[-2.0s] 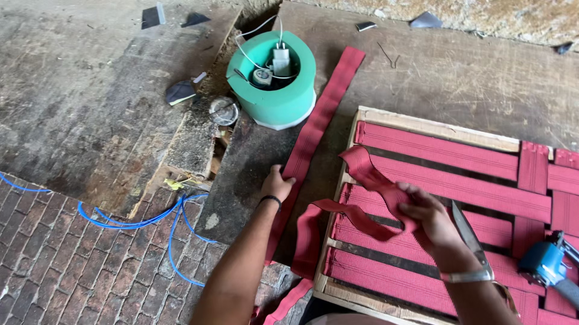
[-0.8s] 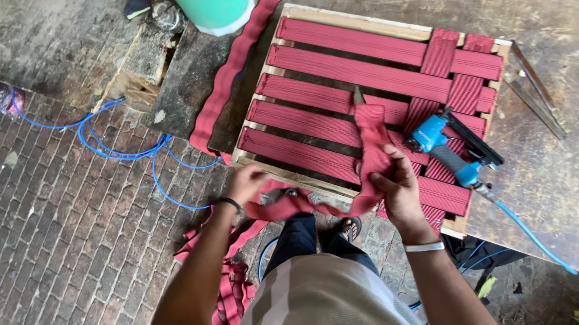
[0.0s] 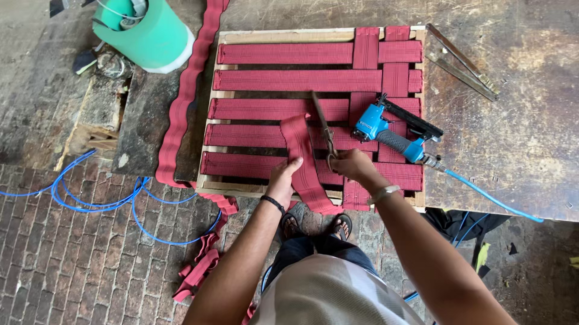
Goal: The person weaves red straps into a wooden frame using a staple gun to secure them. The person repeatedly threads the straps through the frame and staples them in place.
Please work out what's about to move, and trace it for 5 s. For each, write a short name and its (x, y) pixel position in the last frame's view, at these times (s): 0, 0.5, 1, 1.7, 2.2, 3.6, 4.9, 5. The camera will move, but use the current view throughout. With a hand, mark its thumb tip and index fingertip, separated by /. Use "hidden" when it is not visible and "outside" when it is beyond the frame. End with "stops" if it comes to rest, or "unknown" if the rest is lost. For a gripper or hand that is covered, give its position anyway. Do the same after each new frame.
red webbing strap: (308, 181) (310, 178) (311, 176) (324, 194) (316, 194) (322, 122) (321, 128) (322, 126)
large metal scissors: (327, 135) (468, 122) (471, 117) stops
left hand: (299, 160)/(302, 158) (306, 166)/(309, 166) (312, 165)/(315, 164) (322, 161)/(324, 152) (320, 158)/(323, 154) (324, 97)/(325, 92) (328, 45)/(329, 45) (331, 39)/(331, 37)
right hand: (329, 161)/(335, 169) (457, 141)/(463, 148) (351, 162)/(355, 150) (330, 188)/(331, 182) (327, 179)/(347, 175) (294, 129)/(310, 104) (302, 79)/(324, 53) (302, 77)/(325, 54)

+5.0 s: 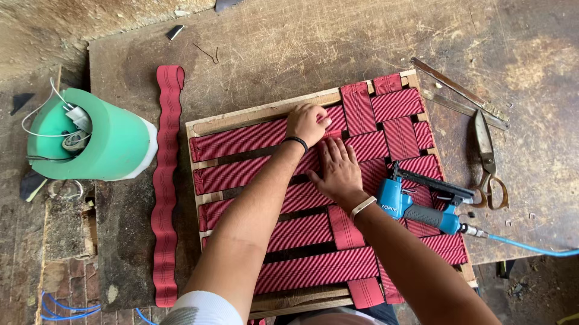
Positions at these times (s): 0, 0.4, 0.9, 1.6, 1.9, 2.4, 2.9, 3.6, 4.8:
red webbing strap: (342, 221) (348, 220) (348, 220) (348, 217) (344, 216) (342, 209) (345, 211) stops
blue pneumatic staple gun: (421, 204) (421, 204) (421, 204) (421, 204) (421, 204) (421, 204) (421, 204) (419, 200) (337, 103)
left hand: (326, 118)/(325, 115) (313, 117)/(313, 117) (307, 126)/(307, 127) (312, 119)/(321, 118) (311, 104)/(317, 100) (320, 101)/(317, 91) (319, 99)/(318, 96) (318, 97)/(320, 98) (313, 99)/(312, 100)
right hand: (308, 172)/(326, 139) (307, 162)/(328, 139) (307, 161)/(328, 137) (323, 151)/(326, 139) (351, 120)/(352, 115) (331, 99)/(328, 91) (329, 96)/(328, 90) (405, 229)/(422, 190) (334, 111)/(338, 115)

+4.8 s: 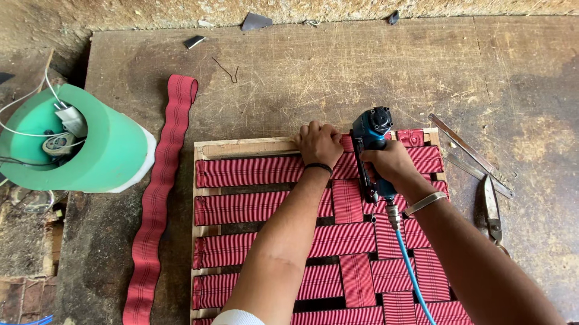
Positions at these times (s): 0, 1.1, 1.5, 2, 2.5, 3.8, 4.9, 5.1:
red webbing strap: (156, 197) (156, 197) (156, 197) (156, 197) (159, 214) outside outside outside
blue pneumatic staple gun: (373, 152) (352, 149) (369, 157) (393, 159) (390, 184) (395, 185) stops
left hand: (336, 136)/(334, 137) (319, 157)/(304, 128) (313, 156)/(306, 130) (293, 162)/(295, 141) (164, 245)/(125, 239) outside outside (298, 311)/(285, 293)
right hand: (363, 157)/(366, 161) (344, 158)/(347, 164) (358, 163)/(364, 170) (377, 165)/(387, 159) (359, 215)/(364, 199) outside outside outside

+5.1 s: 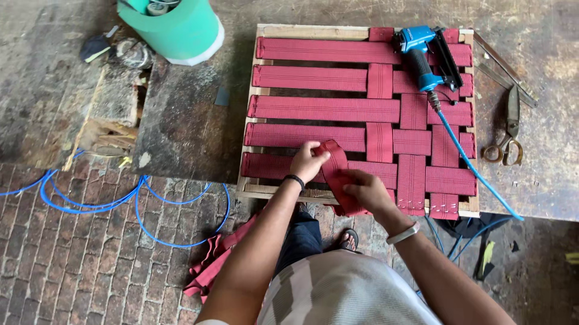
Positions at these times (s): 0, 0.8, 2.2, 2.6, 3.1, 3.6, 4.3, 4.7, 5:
red webbing strap: (342, 185) (339, 188) (341, 162) (344, 157) (344, 170) (343, 169) (352, 120) (353, 108) (352, 105)
left hand: (330, 153)/(320, 144) (335, 150)/(330, 147) (349, 99)/(346, 93) (353, 69)/(349, 65) (345, 95)/(342, 94) (340, 94)/(331, 98) (356, 25)/(348, 34) (357, 35)/(355, 31) (359, 37)/(358, 20)
right hand: (345, 189)/(341, 172) (341, 155)/(349, 157) (350, 150)/(357, 135) (327, 117)/(347, 95) (327, 108)/(349, 103) (328, 108)/(351, 99) (378, 55)/(382, 48) (368, 27)/(368, 20) (365, 29)/(365, 22)

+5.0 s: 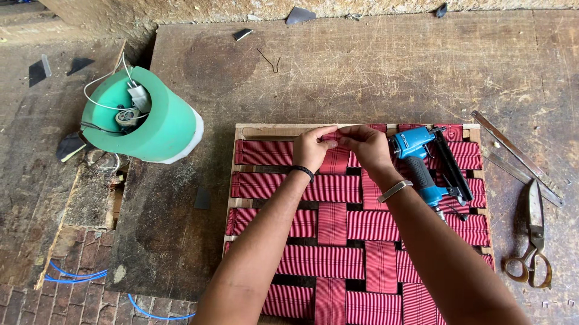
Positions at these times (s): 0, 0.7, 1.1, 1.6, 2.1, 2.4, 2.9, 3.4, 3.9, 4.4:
blue pneumatic staple gun: (428, 166) (425, 160) (424, 160) (369, 140) (357, 137) (349, 140) (339, 141) (354, 147) (365, 150) (454, 199)
left hand: (337, 143)/(335, 127) (329, 129)/(330, 130) (331, 129)/(329, 130) (332, 128)/(330, 128) (331, 130)/(329, 126) (328, 141)/(302, 116) (328, 148)/(295, 121) (328, 152)/(296, 121) (325, 158)/(296, 121) (318, 169)/(300, 141)
right hand: (342, 138)/(342, 129) (390, 170)/(404, 158) (414, 181)/(439, 156) (358, 143)/(361, 148) (346, 144)/(347, 145) (339, 147)/(341, 148) (329, 147)/(332, 149) (343, 154)/(347, 158) (357, 155)/(360, 159) (444, 218)/(464, 191)

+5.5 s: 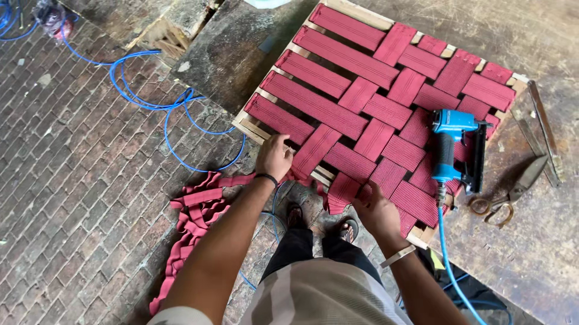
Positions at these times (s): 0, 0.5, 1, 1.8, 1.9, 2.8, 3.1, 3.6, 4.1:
red webbing strap: (377, 133) (374, 140) (371, 137) (378, 138) (378, 137) (376, 139) (372, 139) (371, 138) (345, 173)
left hand: (289, 150)/(288, 136) (339, 178)/(336, 183) (347, 166)/(337, 180) (364, 160)/(367, 177) (366, 160)/(370, 176) (366, 169)/(363, 172) (367, 167)/(364, 170) (356, 184)/(355, 194) (328, 216)/(328, 230)
right hand: (353, 201)/(373, 181) (345, 195)/(344, 198) (356, 194)/(357, 212) (348, 196)/(344, 208) (338, 202)/(334, 218) (354, 209)/(358, 208) (348, 206)/(378, 165) (354, 194)/(385, 162) (353, 190)/(383, 156)

